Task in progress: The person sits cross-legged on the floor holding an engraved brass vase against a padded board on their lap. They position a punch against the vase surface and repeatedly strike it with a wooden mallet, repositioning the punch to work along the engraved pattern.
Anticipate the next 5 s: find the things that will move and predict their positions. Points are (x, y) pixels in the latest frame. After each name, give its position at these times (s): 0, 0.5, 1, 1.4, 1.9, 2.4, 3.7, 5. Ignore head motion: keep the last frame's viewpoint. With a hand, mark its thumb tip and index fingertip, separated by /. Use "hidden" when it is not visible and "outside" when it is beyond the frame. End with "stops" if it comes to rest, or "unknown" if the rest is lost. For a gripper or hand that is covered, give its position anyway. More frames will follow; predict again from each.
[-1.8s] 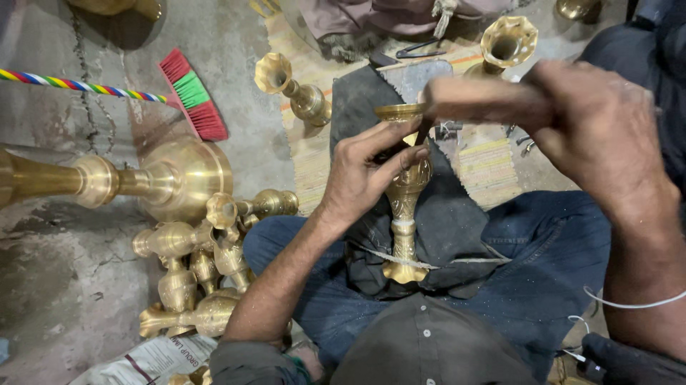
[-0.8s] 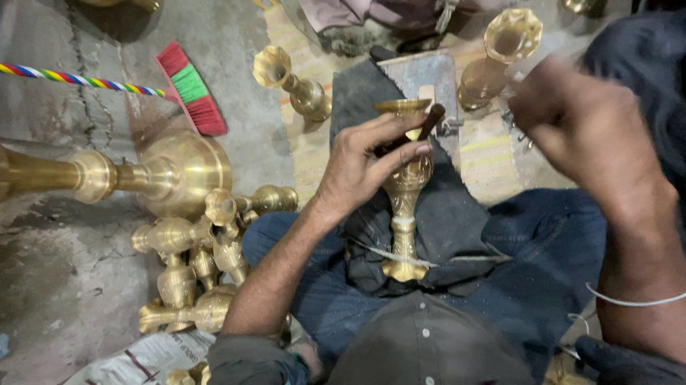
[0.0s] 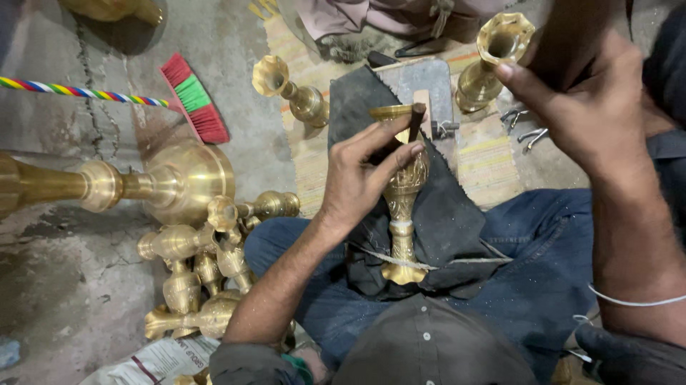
wooden mallet: (568, 45) (517, 73) (530, 56) (525, 78) (505, 96) (490, 143) hidden hidden
dark metal punch: (415, 127) (418, 126) (419, 125) (421, 126) (422, 128) (294, 140) hidden hidden
left hand: (415, 152)/(408, 117) (417, 152)/(412, 115) (418, 149)/(414, 113) (415, 149)/(414, 116) (418, 151)/(417, 118) (303, 142)/(305, 138) (304, 318)/(304, 310) (308, 311)/(316, 303)
right hand: (504, 74)/(526, 60) (511, 101)/(529, 71) (503, 108)/(514, 82) (499, 109)/(516, 76) (501, 115)/(518, 90) (460, 158)/(474, 150) (600, 250)/(626, 260) (616, 214)/(641, 225)

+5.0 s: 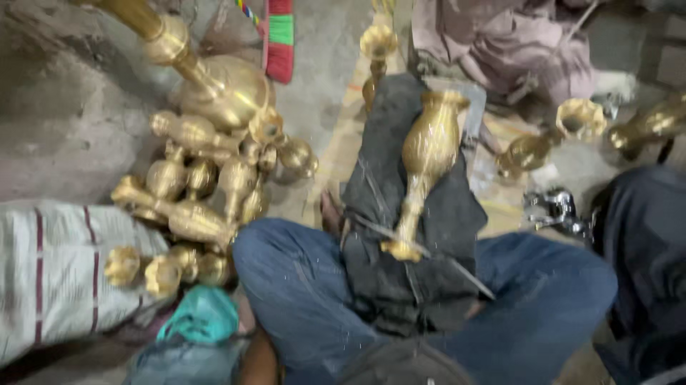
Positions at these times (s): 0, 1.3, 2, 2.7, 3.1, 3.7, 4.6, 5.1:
wooden mallet: hidden (464, 200) (438, 214) (428, 132) (422, 124) (433, 138) (455, 130) (469, 107)
dark metal punch: hidden (318, 174) (304, 184) (364, 153) (366, 146) (383, 157) (386, 155) (387, 154)
left hand: (278, 266)/(286, 265) (332, 160)/(329, 155) (304, 196)/(300, 193) (374, 166)/(370, 147) (373, 162)/(370, 140) (384, 177)/(377, 154) (386, 175)/(381, 150) (386, 173)/(381, 150)
right hand: (580, 322)/(595, 340) (433, 186)/(438, 166) (418, 222)/(431, 201) (416, 160)/(430, 123) (427, 157)/(426, 109) (438, 160)/(436, 122) (452, 146)/(462, 123) (450, 143)/(458, 132)

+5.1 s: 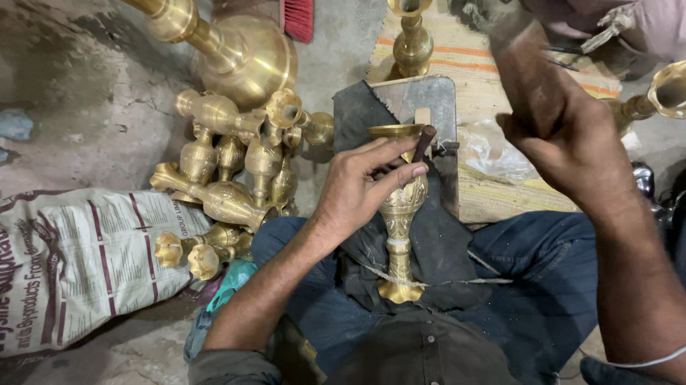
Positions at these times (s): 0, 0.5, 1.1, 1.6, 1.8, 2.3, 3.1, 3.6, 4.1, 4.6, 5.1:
wooden mallet: (534, 83) (496, 126) (492, 96) (530, 103) (528, 78) (501, 119) (555, 80) (500, 119) (520, 100) (456, 122) (434, 108)
dark metal punch: (421, 149) (420, 150) (414, 143) (416, 143) (417, 143) (420, 146) (422, 139) (423, 140) (425, 139) (377, 160) (386, 160)
left hand: (419, 172)/(414, 142) (417, 174)/(413, 144) (415, 169)/(411, 139) (413, 169)/(410, 140) (416, 168)/(410, 138) (419, 166)/(415, 136) (421, 164)/(420, 130) (419, 161)/(420, 132) (420, 159)/(417, 130) (391, 178)/(380, 151) (395, 172)/(380, 148)
right hand: (503, 131)/(514, 117) (504, 142)/(514, 119) (508, 119)/(514, 74) (499, 127)/(515, 109) (496, 133)/(513, 90) (516, 136)/(526, 118) (497, 115)/(518, 105) (512, 137)/(522, 123) (496, 137)/(513, 99) (463, 139)/(464, 106) (448, 109)/(456, 83)

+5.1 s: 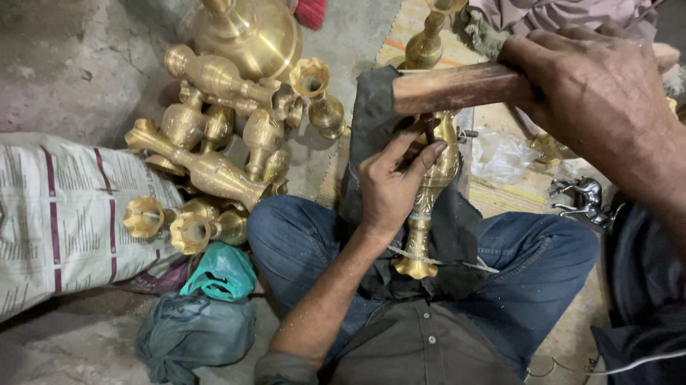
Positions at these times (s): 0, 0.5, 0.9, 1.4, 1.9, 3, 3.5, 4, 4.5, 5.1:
wooden mallet: (493, 83) (512, 78) (513, 87) (516, 86) (532, 61) (553, 29) (517, 48) (496, 86) (500, 87) (513, 43)
dark metal punch: (430, 133) (428, 137) (429, 138) (430, 133) (431, 135) (418, 141) (424, 138) (426, 139) (425, 136) (424, 131)
right hand: (508, 86)/(521, 62) (525, 82)/(536, 41) (527, 92)/(547, 63) (536, 92)/(543, 56) (531, 97)/(539, 60) (505, 62)/(517, 51) (515, 90)/(518, 52) (515, 88)/(527, 51) (518, 97)/(527, 64) (506, 69)/(515, 39)

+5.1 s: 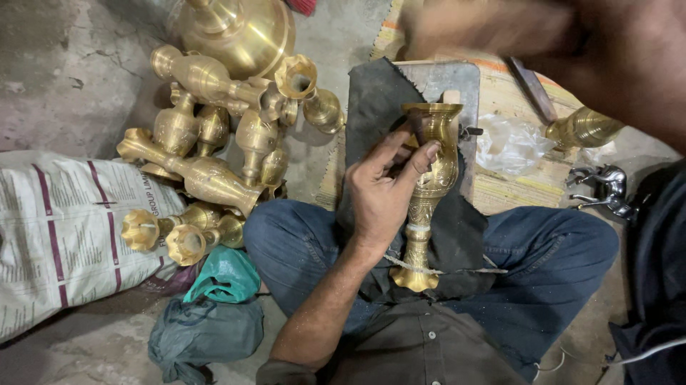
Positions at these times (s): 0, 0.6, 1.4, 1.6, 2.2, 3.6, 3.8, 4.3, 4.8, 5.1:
wooden mallet: (520, 28) (510, 50) (533, 35) (506, 66) (510, 19) (517, 26) (554, 15) (535, 24) (500, 72) (500, 61)
right hand: (512, 58)/(523, 22) (506, 81)/(509, 38) (517, 85)/(526, 64) (533, 80)/(544, 51) (511, 74)/(522, 54) (516, 60)/(530, 28) (519, 49)/(539, 53) (519, 71)/(527, 33) (518, 79)/(528, 60) (515, 77)/(520, 51)

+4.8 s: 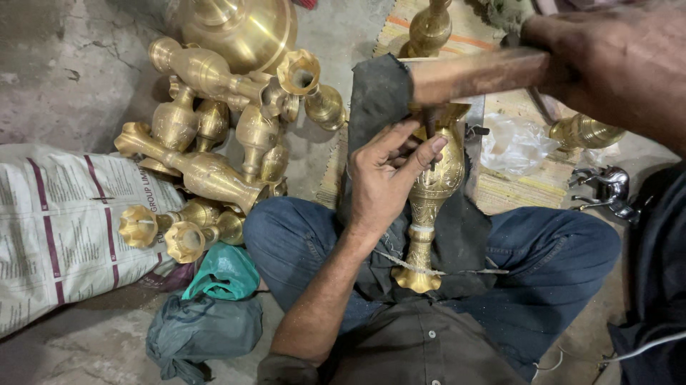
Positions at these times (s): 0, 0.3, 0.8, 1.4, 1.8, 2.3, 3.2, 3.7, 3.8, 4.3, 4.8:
wooden mallet: (509, 71) (509, 58) (534, 24) (507, 55) (511, 34) (561, 16) (463, 112) (471, 122) (489, 110) (503, 136) (506, 148)
dark metal punch: (430, 128) (429, 124) (426, 124) (422, 119) (425, 122) (416, 118) (337, 160) (417, 158) (421, 163) (407, 171) hidden
left hand: (437, 145)/(430, 118) (435, 144)/(431, 118) (434, 143)/(421, 119) (430, 140)/(423, 116) (432, 141)/(420, 118) (427, 137)/(422, 120) (350, 165)/(339, 142) (430, 168)/(421, 143) (430, 171)/(423, 150) (426, 171)/(416, 161) (426, 177)/(413, 164)
right hand: (527, 78)/(538, 58) (524, 76)/(531, 49) (522, 71)/(517, 32) (528, 70)/(529, 42) (516, 72)/(516, 39) (514, 59)/(526, 41) (449, 186)/(461, 90) (460, 175)/(478, 94) (474, 161)/(494, 110) (543, 136)/(543, 96) (554, 139)/(555, 113)

